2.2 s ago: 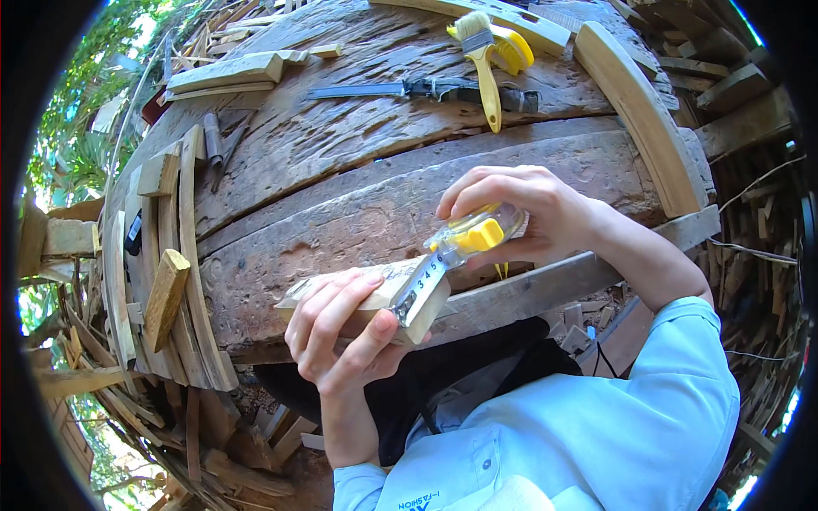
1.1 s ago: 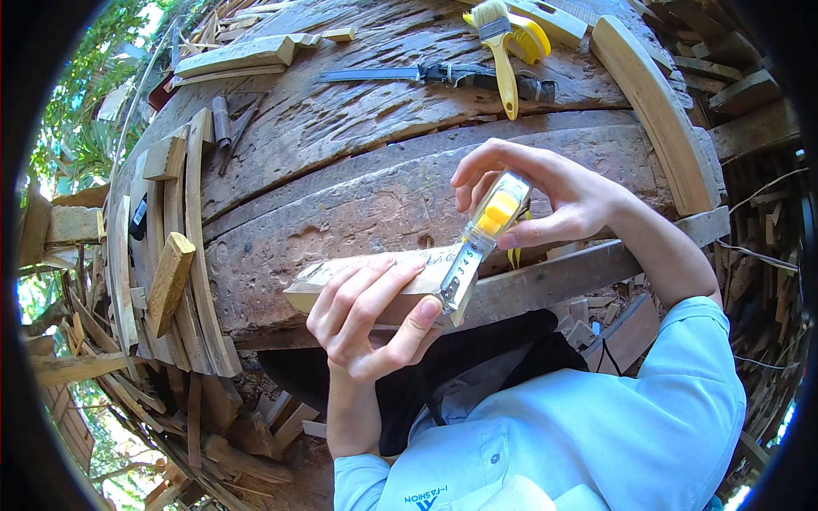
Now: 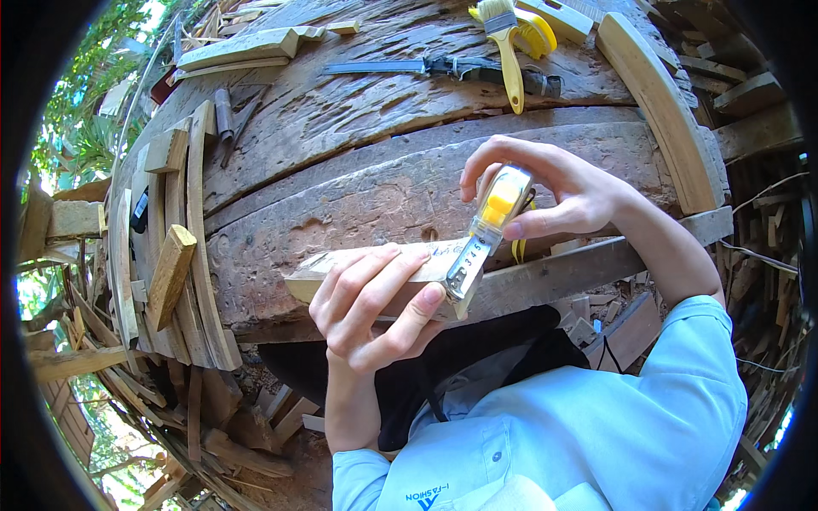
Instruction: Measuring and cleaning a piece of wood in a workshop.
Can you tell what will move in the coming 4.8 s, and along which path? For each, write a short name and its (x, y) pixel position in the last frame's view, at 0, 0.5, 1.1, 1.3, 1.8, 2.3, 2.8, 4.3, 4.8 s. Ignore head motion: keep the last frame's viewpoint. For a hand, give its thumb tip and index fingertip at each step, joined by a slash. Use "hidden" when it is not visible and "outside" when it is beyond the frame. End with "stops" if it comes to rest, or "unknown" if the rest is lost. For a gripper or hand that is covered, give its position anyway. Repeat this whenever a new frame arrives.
wooden block with handwriting: (390, 277) (385, 262) (380, 252) (384, 252) (381, 254) (377, 259) (378, 261) (394, 247) (385, 252)
yellow and clear tape measure: (505, 198) (505, 195) (516, 205) (518, 206) (513, 201) (512, 201) (510, 189) (505, 211) (503, 215)
left hand: (452, 298)/(442, 287) (454, 284)/(431, 262) (456, 274)/(428, 245) (448, 271)/(433, 247) (448, 272)/(432, 244) (446, 279)/(422, 253) (432, 288)/(388, 266) (439, 280)/(384, 242) (438, 280)/(400, 255)
right hand: (509, 243)/(465, 185) (503, 229)/(481, 188) (495, 236)/(481, 192) (495, 238)/(480, 193) (494, 234)/(476, 188) (493, 238)/(476, 188) (492, 222)/(478, 176) (486, 241)/(461, 192) (488, 245)/(458, 198)

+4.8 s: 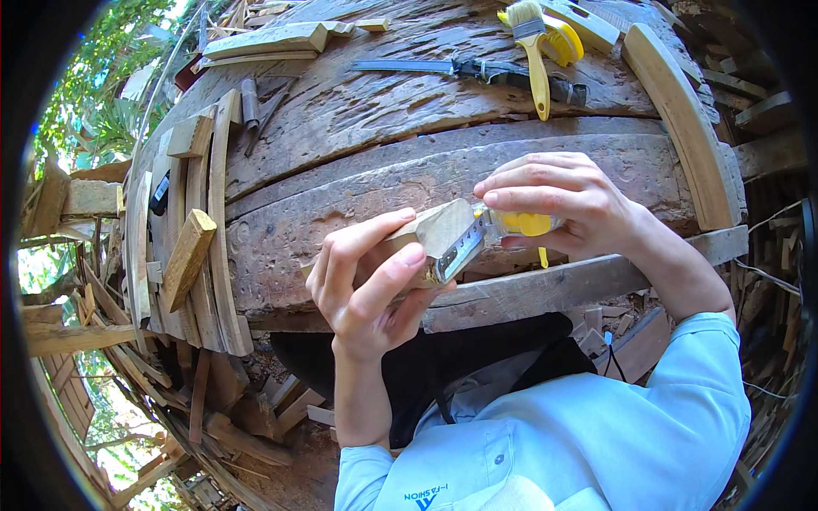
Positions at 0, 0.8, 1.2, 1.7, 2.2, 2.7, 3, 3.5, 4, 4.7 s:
wooden block with handwriting: (406, 249) (408, 246) (410, 238) (384, 234) (270, 275) (249, 339) (256, 348) (244, 249) (345, 77) outside
yellow and clear tape measure: (524, 220) (523, 223) (523, 226) (528, 215) (298, 238) (326, 348) (335, 379) (393, 302) (515, 134) (545, 105)
left hand: (457, 280)/(421, 253) (449, 266)/(442, 258) (442, 285)/(426, 259) (415, 271)/(395, 254) (216, 298)/(208, 275) (219, 365)/(209, 333) (224, 375)/(212, 346) (166, 266)/(188, 213) (234, 51)/(267, 36) outside
right hand: (507, 249)/(480, 201) (506, 252)/(484, 207) (505, 255)/(483, 207) (500, 252)/(484, 199) (298, 276)/(282, 231) (337, 357)/(302, 335) (346, 383)/(306, 366) (374, 332)/(354, 282) (489, 163)/(486, 110) (513, 132)/(527, 59)

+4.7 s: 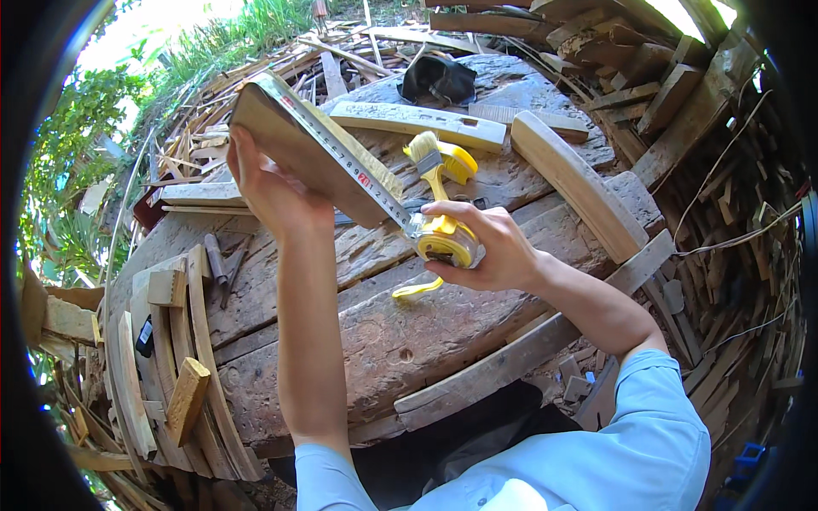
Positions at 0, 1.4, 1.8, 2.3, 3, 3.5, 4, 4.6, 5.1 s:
wooden block with handwriting: (317, 153) (315, 153) (310, 153) (314, 151) (272, 274) (325, 401) (340, 431) (303, 452) (273, 436)
yellow and clear tape measure: (446, 241) (447, 239) (444, 239) (442, 237) (459, 219) (334, 347) (357, 404) (327, 407) (277, 381)
left hand: (231, 139)/(241, 130) (228, 130)/(245, 119) (225, 130)/(241, 120) (229, 131)/(242, 120) (207, 248)/(201, 202) (365, 401)/(270, 375) (364, 432)/(324, 429) (320, 457)/(288, 460) (295, 440)/(255, 447)
right hand: (428, 268)/(423, 211) (432, 267)/(424, 207) (431, 264)/(420, 204) (432, 263)/(423, 201) (450, 234)/(457, 198) (344, 374)/(314, 326) (374, 423)/(325, 395) (354, 425)/(292, 406) (309, 397)/(235, 373)

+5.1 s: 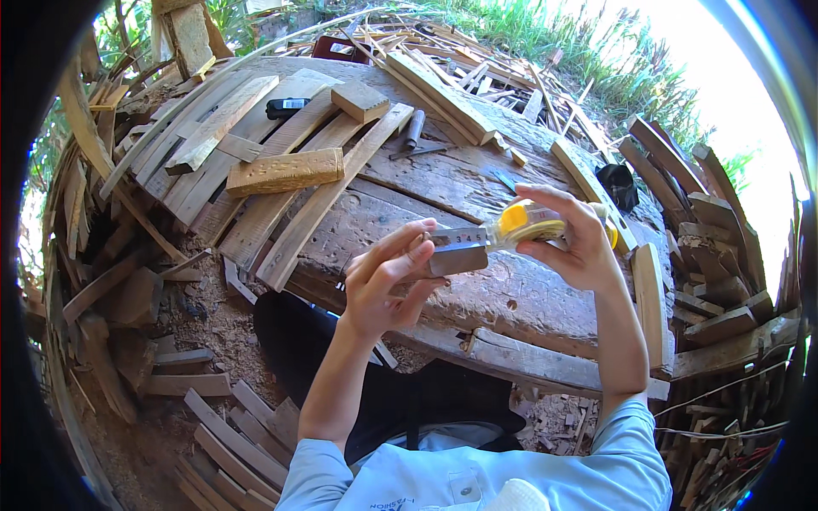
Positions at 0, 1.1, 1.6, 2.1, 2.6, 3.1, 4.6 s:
wooden block with handwriting: (447, 254) (408, 238) (397, 238) (359, 244) (322, 261) (322, 264) (400, 255)
yellow and clear tape measure: (529, 224) (489, 186) (476, 213) (440, 239) (432, 252) (427, 256) (515, 215)
left hand: (442, 276)/(430, 245) (391, 225)/(384, 198) (423, 228)/(382, 204) (355, 246)/(322, 215) (274, 269)/(252, 256) (253, 271)/(242, 261) (436, 239)/(410, 181)
right hand: (516, 254)/(515, 192) (476, 212)/(478, 157) (462, 237)/(462, 195) (428, 265)/(428, 226) (425, 273)/(416, 241) (420, 277)/(410, 244) (526, 225)/(525, 181)

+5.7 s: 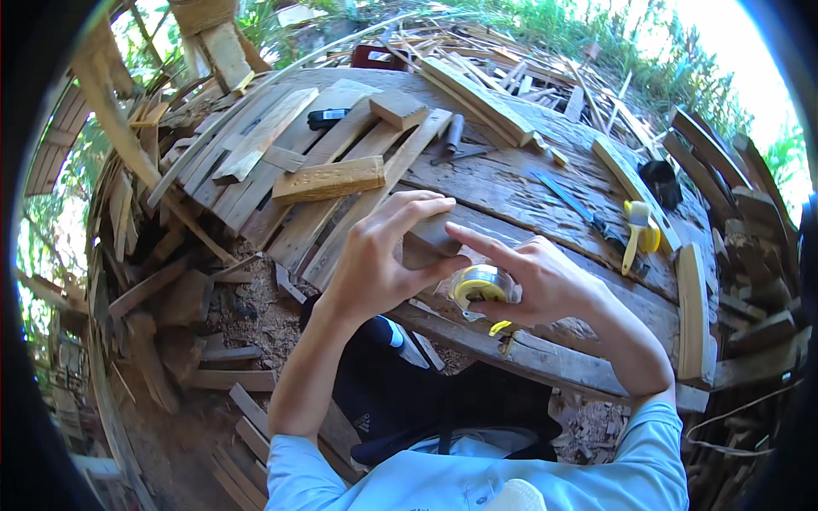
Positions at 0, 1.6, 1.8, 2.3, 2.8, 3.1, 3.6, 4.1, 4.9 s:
wooden block with handwriting: (428, 243) (505, 278) (541, 295) (498, 303) (473, 316) (447, 306) (434, 306) (435, 308) (426, 317)
yellow and clear tape measure: (482, 290) (554, 271) (588, 292) (581, 339) (549, 358) (551, 380) (511, 394) (522, 392) (527, 391)
left hand: (463, 264)/(452, 198) (491, 253)/(513, 234) (528, 253)/(546, 235) (438, 250)/(453, 237) (406, 260)/(428, 249) (366, 264)/(383, 245) (351, 268)/(371, 252) (351, 270)/(373, 253) (330, 282)/(356, 257)
right hand: (484, 306)/(458, 222) (536, 287)/(549, 240) (567, 305)/(587, 262) (564, 350)/(585, 297) (538, 365)/(547, 329) (535, 389)/(549, 349) (501, 403)/(511, 367) (507, 400)/(525, 364) (511, 403)/(531, 362)

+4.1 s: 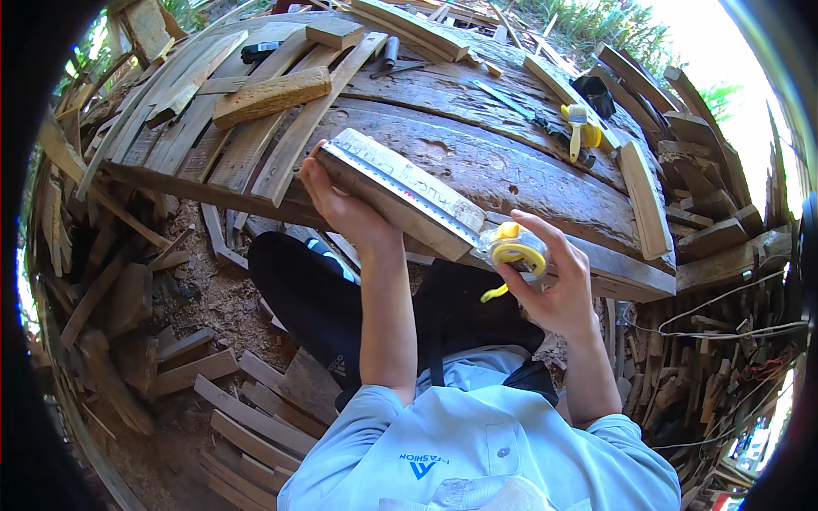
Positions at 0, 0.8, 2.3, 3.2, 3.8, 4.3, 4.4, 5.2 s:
wooden block with handwriting: (399, 194) (395, 196) (525, 180) (515, 178) (453, 182) stops
yellow and clear tape measure: (516, 252) (521, 251) (608, 195) (563, 209) (555, 215) stops
left hand: (303, 168)/(325, 148) (284, 177)/(310, 146) (524, 196)/(526, 156) (505, 179)/(517, 151) (385, 145)/(380, 136) (376, 156)/(376, 144) stops
right hand: (501, 269)/(514, 216) (506, 271)/(518, 217) (588, 206)/(608, 163) (548, 220)/(562, 185) (541, 225)/(546, 196) stops

